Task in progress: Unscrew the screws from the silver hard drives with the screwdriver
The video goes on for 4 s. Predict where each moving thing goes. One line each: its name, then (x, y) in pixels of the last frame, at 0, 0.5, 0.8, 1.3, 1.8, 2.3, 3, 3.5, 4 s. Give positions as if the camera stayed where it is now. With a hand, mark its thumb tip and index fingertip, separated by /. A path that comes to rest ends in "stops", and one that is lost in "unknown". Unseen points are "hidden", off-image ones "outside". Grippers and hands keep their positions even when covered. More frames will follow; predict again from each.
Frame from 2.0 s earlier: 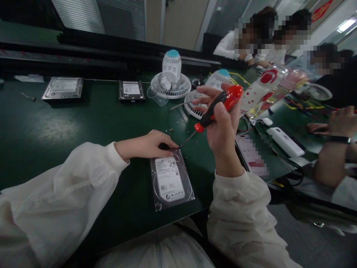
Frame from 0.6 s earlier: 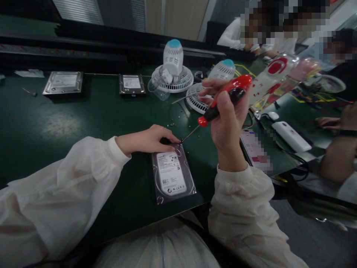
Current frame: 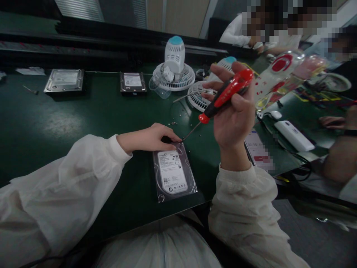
right hand: (232, 94)/(232, 70) (227, 95)/(230, 67) (214, 94)/(231, 80) (217, 92)/(225, 81) (211, 95)/(229, 81) (216, 93)/(223, 82) (224, 92)/(232, 73) (227, 94)/(230, 73) (224, 93)/(226, 73)

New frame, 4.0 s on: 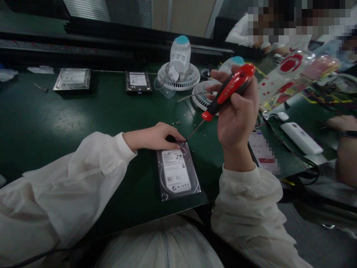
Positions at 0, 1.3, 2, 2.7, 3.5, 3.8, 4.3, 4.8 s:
red and black screwdriver: (223, 98) (227, 104) (229, 104) (228, 102) (230, 103) (226, 100) (230, 105) (230, 106)
right hand: (232, 93)/(234, 73) (223, 96)/(225, 87) (228, 94)/(233, 84) (237, 96)/(236, 73) (227, 93)/(240, 80) (233, 88)/(236, 78) (234, 89)/(237, 82) (232, 92)/(242, 79)

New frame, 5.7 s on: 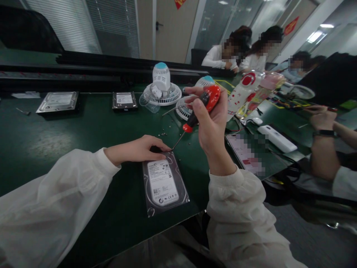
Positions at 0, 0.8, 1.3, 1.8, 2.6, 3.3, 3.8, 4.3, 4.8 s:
red and black screwdriver: (197, 112) (197, 111) (196, 110) (192, 107) (196, 111) (193, 109) (195, 109) (193, 109) (191, 107)
right hand: (197, 102)/(204, 90) (193, 103)/(200, 94) (186, 105)/(197, 95) (190, 108)/(195, 89) (181, 108)/(191, 100) (184, 109)/(191, 97) (183, 108)/(191, 97) (180, 110)/(193, 99) (180, 110)/(193, 99)

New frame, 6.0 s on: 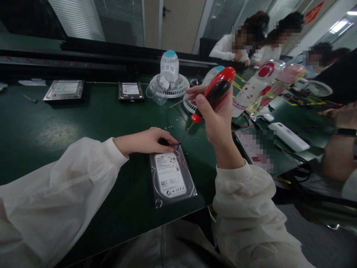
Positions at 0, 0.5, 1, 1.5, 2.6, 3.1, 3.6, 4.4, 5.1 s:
right hand: (198, 96)/(209, 88) (197, 96)/(207, 89) (195, 96)/(203, 93) (196, 97)/(203, 91) (191, 100)/(197, 95) (191, 101)/(205, 91) (192, 98)/(200, 97) (207, 93)/(202, 83) (194, 98)/(201, 93)

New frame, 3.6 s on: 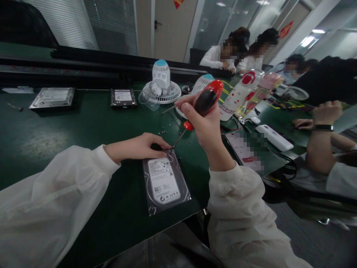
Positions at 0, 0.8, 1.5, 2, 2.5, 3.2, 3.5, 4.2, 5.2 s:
red and black screwdriver: (200, 108) (195, 104) (196, 104) (206, 102) (207, 102) (185, 126) (185, 126) (189, 130) (189, 130)
small screw: hidden hidden hidden hidden hidden (162, 133) (162, 129) (169, 128) (171, 133)
left hand: (168, 156)/(173, 150) (167, 156)/(173, 149) (169, 156)/(173, 150) (167, 155)/(171, 149) (166, 149)/(170, 144) (160, 133)/(159, 134) (163, 129)/(162, 130) (171, 128)/(172, 132) (173, 134)/(171, 142)
right hand: (180, 104)/(188, 103) (194, 100)/(190, 90) (182, 104)/(189, 100) (204, 90)/(197, 99) (186, 103)/(189, 93) (181, 130)/(185, 125) (180, 131)/(184, 126) (170, 129)/(172, 128) (171, 135)/(172, 136)

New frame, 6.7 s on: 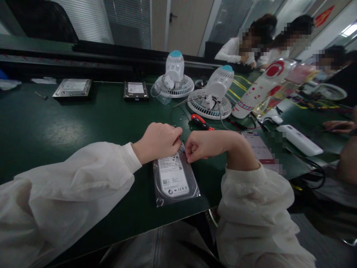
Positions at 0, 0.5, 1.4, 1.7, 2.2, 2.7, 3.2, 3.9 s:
left hand: (178, 138)/(175, 139) (179, 138)/(174, 139) (179, 138)/(174, 139) (178, 138)/(174, 139) (178, 137)/(174, 140) (179, 138)/(173, 141) (186, 140)/(181, 143) (193, 198)/(201, 181)
right hand: (189, 163)/(194, 163) (188, 164)/(193, 162) (188, 163)/(195, 163) (189, 164)/(194, 163) (189, 164)/(194, 164) (188, 163)/(194, 163) (188, 149)/(198, 151) (203, 131)/(210, 128)

